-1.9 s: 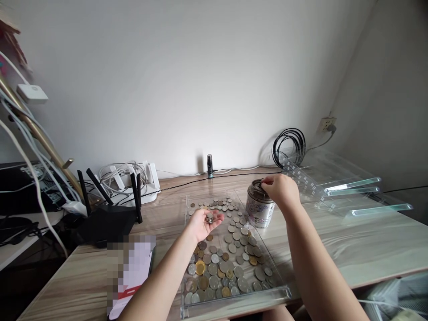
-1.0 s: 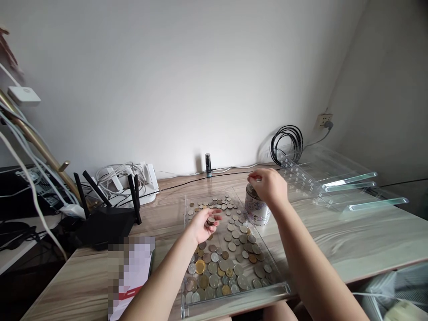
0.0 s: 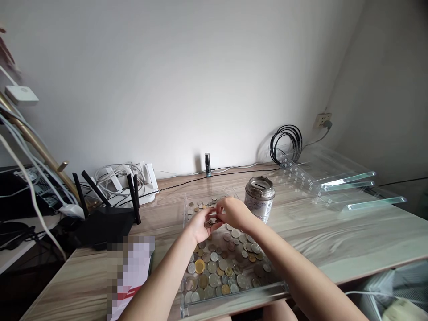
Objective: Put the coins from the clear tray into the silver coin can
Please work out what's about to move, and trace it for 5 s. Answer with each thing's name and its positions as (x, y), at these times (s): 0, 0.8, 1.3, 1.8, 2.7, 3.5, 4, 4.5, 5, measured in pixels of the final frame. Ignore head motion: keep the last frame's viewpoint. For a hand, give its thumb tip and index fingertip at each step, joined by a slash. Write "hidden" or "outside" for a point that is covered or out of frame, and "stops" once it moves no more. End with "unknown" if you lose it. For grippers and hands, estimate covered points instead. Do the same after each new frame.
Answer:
handful of mixed coins: (211, 219) (209, 219) (206, 218) (206, 218) (205, 220) (207, 220) (212, 212) (211, 208) (210, 204)
left hand: (214, 209)/(216, 208) (210, 206)/(218, 206) (202, 203)/(211, 204) (204, 204)/(211, 206) (202, 204)/(213, 204) (206, 204)/(213, 209) (212, 212)/(216, 209) (225, 217)/(223, 224) (214, 202)/(214, 206)
right hand: (218, 214)/(218, 216) (258, 181)/(257, 183) (216, 212)/(209, 212) (219, 199)/(214, 201) (261, 181)/(257, 180) (209, 222)/(210, 224) (215, 208)/(221, 218) (259, 182)/(261, 186) (215, 206)/(210, 204)

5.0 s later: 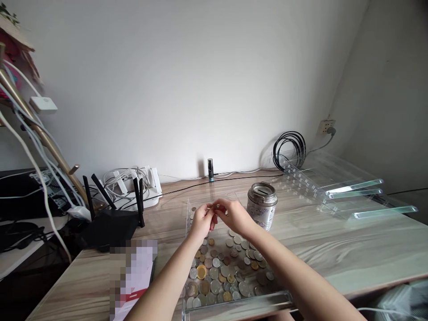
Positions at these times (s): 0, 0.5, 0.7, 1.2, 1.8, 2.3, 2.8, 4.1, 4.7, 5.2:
left hand: (216, 207)/(217, 211) (215, 217)/(216, 210) (215, 216)/(216, 206) (210, 202)/(222, 208) (213, 217)/(218, 214) (220, 246)/(218, 238) unknown
right hand: (217, 211)/(213, 209) (262, 187)/(260, 186) (264, 188)/(261, 187) (218, 213)/(217, 218) (256, 183)/(254, 182) unknown

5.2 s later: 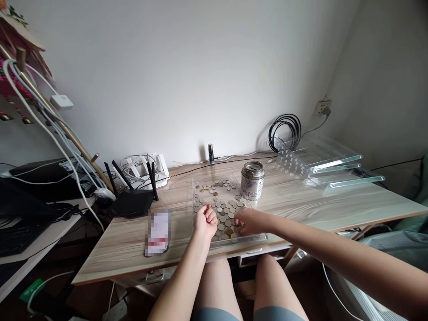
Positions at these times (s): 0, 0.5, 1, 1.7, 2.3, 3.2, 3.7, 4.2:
handful of mixed coins: hidden (212, 215) (214, 217) (205, 220) (210, 216) (203, 216) (206, 217) (210, 219)
left hand: (208, 206)/(208, 206) (211, 210)/(211, 207) (213, 209)/(216, 206) (206, 208)/(205, 209) (208, 209)/(210, 206) (202, 209)/(200, 218) (213, 214)/(208, 220) (210, 209)/(210, 212)
right hand: (242, 230)/(237, 228) (244, 235)/(239, 235) (225, 209)/(223, 209) (240, 235)/(237, 239) (218, 204)/(216, 205) (218, 227)/(218, 223) (221, 228)/(217, 225) (229, 230)/(228, 226)

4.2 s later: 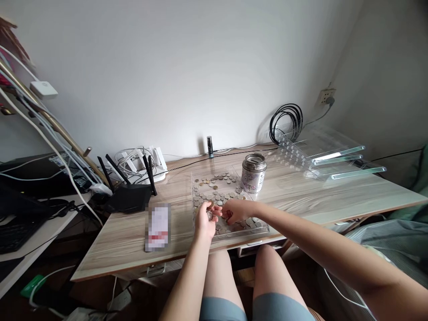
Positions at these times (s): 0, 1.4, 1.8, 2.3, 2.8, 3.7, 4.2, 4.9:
handful of mixed coins: (211, 214) (208, 183) (213, 185) (210, 188) stops
left hand: (211, 204)/(211, 208) (211, 174)/(212, 179) (216, 176)/(216, 181) (213, 183)/(216, 181) (211, 175)/(216, 179) (212, 181)/(213, 177) (209, 178)/(216, 179) (210, 178)/(216, 179)
right hand: (230, 224)/(229, 221) (214, 172)/(213, 171) (219, 179)/(215, 179) (254, 157)/(252, 156) (213, 184)/(211, 185) (236, 162)/(233, 159) (234, 161)/(233, 164) (255, 158)/(256, 159)

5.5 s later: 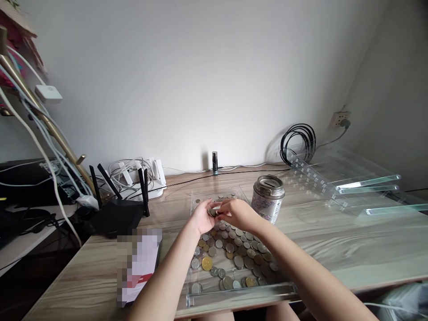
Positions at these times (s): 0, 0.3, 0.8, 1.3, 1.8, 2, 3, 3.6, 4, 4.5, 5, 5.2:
handful of mixed coins: (213, 212) (212, 212) (211, 210) (212, 210) (211, 211) (211, 210) (211, 210) (209, 211) (211, 210) (214, 207) (218, 205) (221, 206)
left hand: (213, 199)/(220, 203) (213, 202)/(218, 203) (211, 201)/(216, 200) (211, 201)/(218, 200) (211, 201)/(217, 199) (210, 201)/(216, 199) (211, 201)/(215, 200) (210, 202)/(214, 199) (205, 195)/(219, 198) (209, 198)/(216, 202) (218, 204)/(219, 202) (220, 204)/(221, 203)
right hand: (221, 218)/(220, 220) (226, 203)/(224, 208) (271, 178)/(271, 182) (268, 178)/(267, 181) (266, 183)/(267, 182) (269, 184)/(268, 183) (222, 203)/(221, 207) (267, 181)/(269, 183) (216, 216)/(216, 217) (215, 212)/(214, 214) (222, 199)/(220, 204) (240, 183)/(237, 184)

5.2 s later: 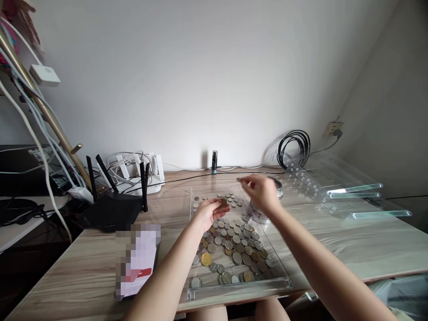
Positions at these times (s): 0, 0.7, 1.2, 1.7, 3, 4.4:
left hand: (222, 201)/(223, 201) (224, 203)/(225, 201) (225, 203)/(223, 203) (229, 204)/(225, 204) (216, 213)/(212, 204) (239, 282)/(242, 279)
right hand: (243, 181)/(239, 183) (229, 201)/(229, 197) (270, 179)/(268, 179) (237, 202)/(233, 198) (216, 208)/(216, 201) (260, 276)/(254, 281)

